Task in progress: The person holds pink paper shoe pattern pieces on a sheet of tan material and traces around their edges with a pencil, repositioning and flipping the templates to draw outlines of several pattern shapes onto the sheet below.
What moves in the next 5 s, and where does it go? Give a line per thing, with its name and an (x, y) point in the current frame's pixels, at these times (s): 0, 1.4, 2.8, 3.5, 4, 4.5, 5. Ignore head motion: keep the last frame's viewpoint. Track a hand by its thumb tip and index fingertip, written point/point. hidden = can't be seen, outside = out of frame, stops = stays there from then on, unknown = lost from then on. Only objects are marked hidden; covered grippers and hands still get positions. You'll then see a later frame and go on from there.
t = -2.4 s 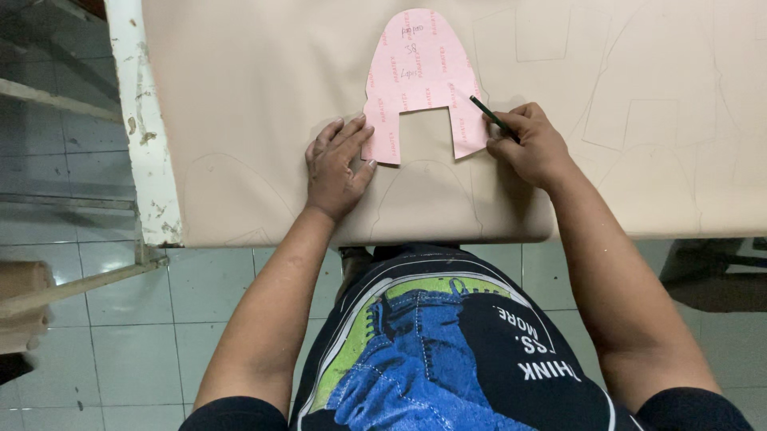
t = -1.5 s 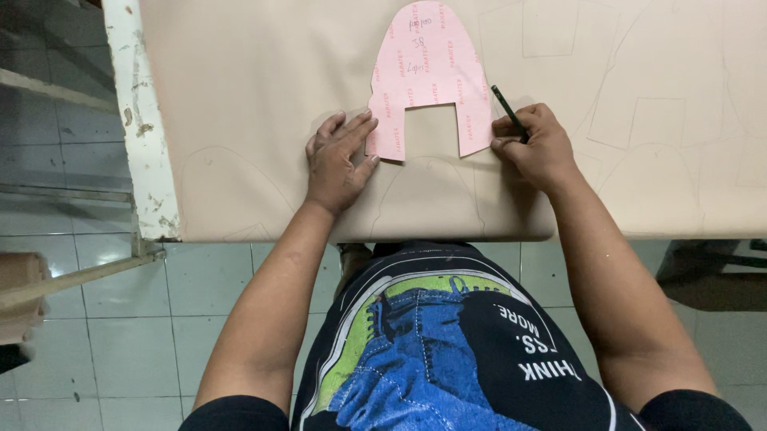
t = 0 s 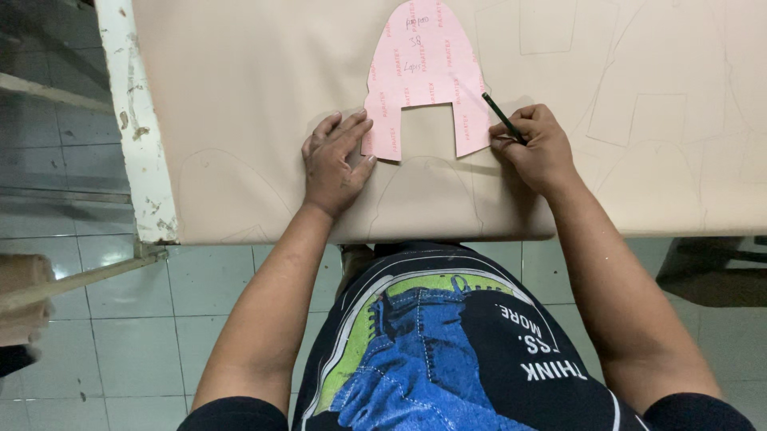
pink paper shoe pattern: (425, 75) (427, 75) (424, 74) (433, 65) (438, 59) (438, 57) (428, 79)
dark green pencil: (503, 119) (497, 121) (493, 125) (383, 104) (374, 98) outside (512, 14)
left hand: (372, 163)/(369, 123) (372, 161)/(371, 129) (455, 142)/(433, 90) (488, 155)/(466, 98) (493, 158)/(476, 93) (439, 137)/(467, 69) (440, 135)/(454, 56)
right hand: (494, 141)/(492, 128) (494, 143)/(494, 118) (491, 143)/(490, 116) (373, 122)/(375, 120) (358, 110)/(366, 110) outside (481, 11)/(488, 9)

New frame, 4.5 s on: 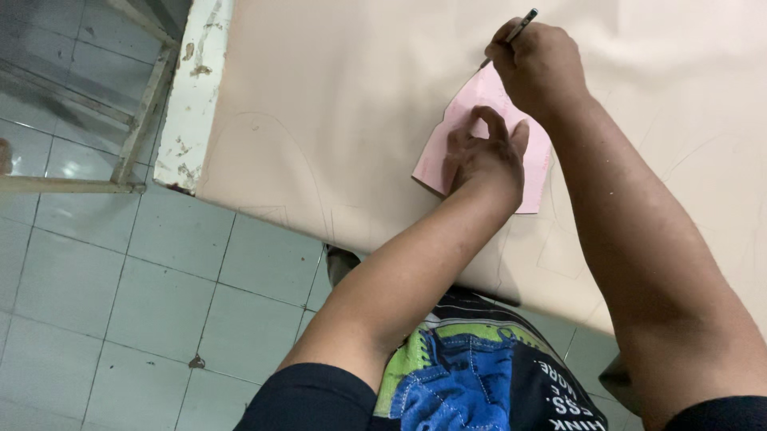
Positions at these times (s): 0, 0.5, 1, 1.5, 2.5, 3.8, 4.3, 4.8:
pink paper shoe pattern: (501, 114) (484, 128) (481, 129) (481, 130) (498, 131) (511, 140) (504, 138) (380, 161)
dark green pencil: (511, 37) (585, 106) (565, 240) (526, 239) (501, 165) (454, 221) (561, 200) (490, 155)
left hand: (476, 184)/(522, 133) (477, 181)/(513, 117) (496, 209)/(480, 121) (495, 195)/(477, 126) (460, 137)/(469, 141) (447, 186)/(489, 112) (440, 136)/(433, 125) (340, 125)/(344, 103)
right hand: (475, 35)/(481, 35) (560, 94)/(565, 93) (544, 232)/(551, 228) (506, 233)/(512, 228) (486, 160)/(491, 156) (442, 212)/(446, 208) (533, 219)/(535, 213) (473, 173)/(473, 149)

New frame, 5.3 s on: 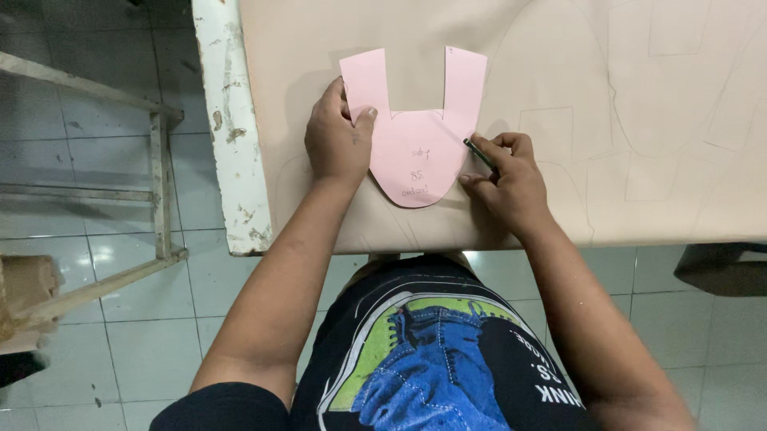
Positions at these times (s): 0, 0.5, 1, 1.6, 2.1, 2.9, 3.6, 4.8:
left hand: (370, 113)/(347, 76) (366, 159)/(351, 113) (363, 165)/(352, 114) (361, 169)/(359, 132) (363, 170)/(359, 133) (352, 151)/(355, 135) (315, 49)/(320, 15) (333, 100)/(317, 83)

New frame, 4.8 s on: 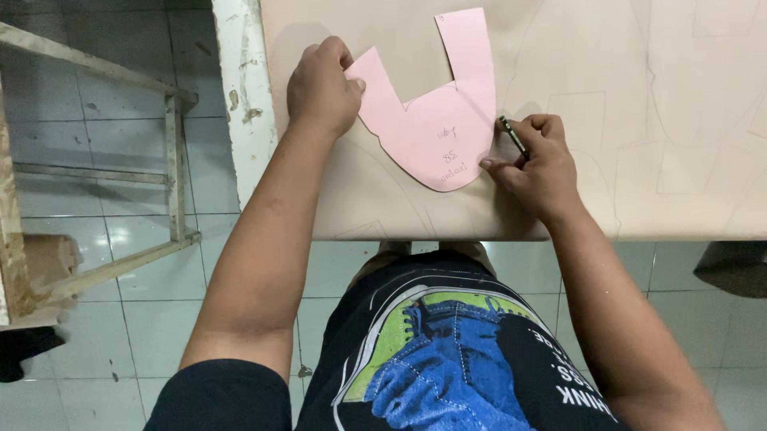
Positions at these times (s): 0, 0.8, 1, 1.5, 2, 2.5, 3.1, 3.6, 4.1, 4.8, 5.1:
dark green pencil: (514, 138) (518, 136) (520, 132) (526, 126) (528, 128) (531, 125) stops
left hand: (361, 83)/(346, 65) (351, 102)/(337, 82) (350, 100)/(338, 81) (353, 98)/(343, 78) (354, 97)/(345, 78) (353, 97)/(343, 78) (354, 95)/(344, 76) (355, 94)/(346, 79) (354, 97)/(341, 85) stops
right hand: (486, 164)/(504, 124) (483, 161)/(504, 142) (490, 161)/(508, 142) (497, 155)/(509, 132) (499, 156)/(508, 134) (500, 150)/(511, 132) (498, 153)/(515, 135) stops

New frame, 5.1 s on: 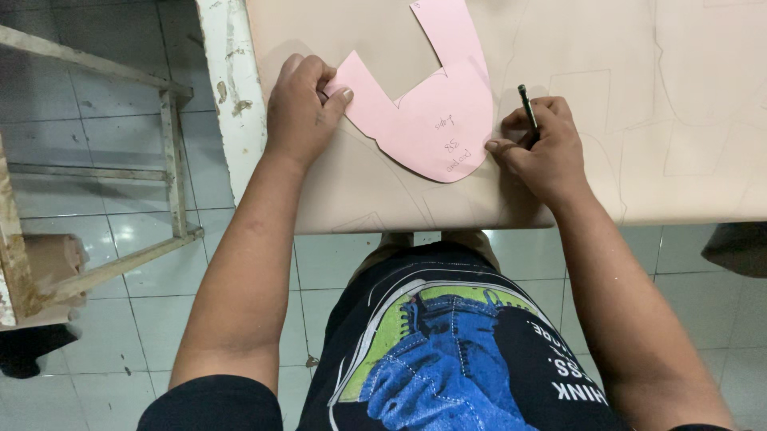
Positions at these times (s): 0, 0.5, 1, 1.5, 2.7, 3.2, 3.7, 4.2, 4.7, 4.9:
pink paper shoe pattern: (431, 109) (432, 106) (408, 113) (419, 110) (433, 103) stops
dark green pencil: (529, 111) (527, 109) (461, 151) (476, 146) (534, 100) (516, 110) (514, 114) stops
left hand: (346, 94)/(330, 80) (372, 112)/(357, 94) (406, 157)/(358, 95) (414, 155)/(363, 96) (416, 151)/(368, 103) (414, 150)/(372, 103) (420, 154)/(368, 100) (425, 159)/(386, 105) (428, 160)/(401, 114) (427, 162)/(408, 118)
right hand: (491, 146)/(511, 127) (491, 142)/(513, 126) (448, 170)/(454, 118) (458, 168)/(465, 119) (517, 128)/(511, 107) (491, 140)/(499, 98) (494, 142)/(499, 105) stops

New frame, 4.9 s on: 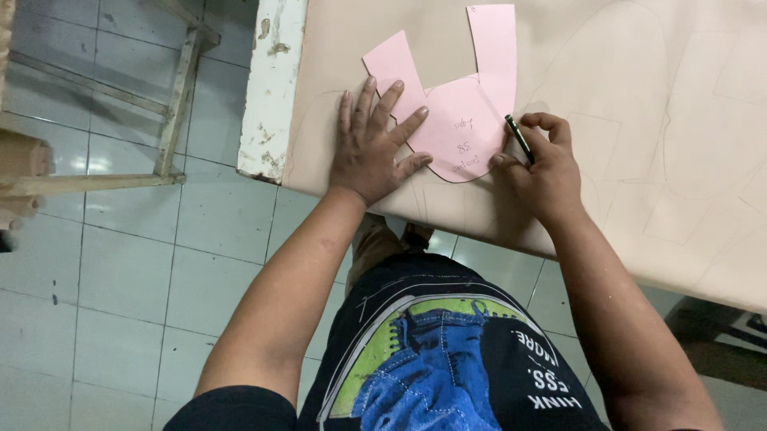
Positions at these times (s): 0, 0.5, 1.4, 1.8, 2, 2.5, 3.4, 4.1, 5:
pink paper shoe pattern: (457, 107) (456, 104) (455, 104) (457, 105) (456, 104) (454, 105) (454, 108) (462, 113) (472, 114)
dark green pencil: (520, 139) (520, 137) (520, 134) (532, 132) (533, 132) (528, 135) (522, 143) (524, 146) (536, 154)
left hand: (431, 159)/(425, 113) (431, 156)/(422, 113) (454, 173)/(458, 142) (449, 168)/(458, 141) (445, 166)/(456, 141) (412, 129)/(374, 38) (407, 124)/(381, 73) (445, 174)/(444, 131) (454, 181)/(455, 130)
right hand: (498, 161)/(510, 131) (500, 155)/(509, 123) (504, 153)/(511, 116) (517, 148)/(517, 119) (506, 152)/(521, 121) (498, 157)/(513, 125) (497, 163)/(510, 126) (505, 170)/(521, 136) (515, 174)/(527, 140)

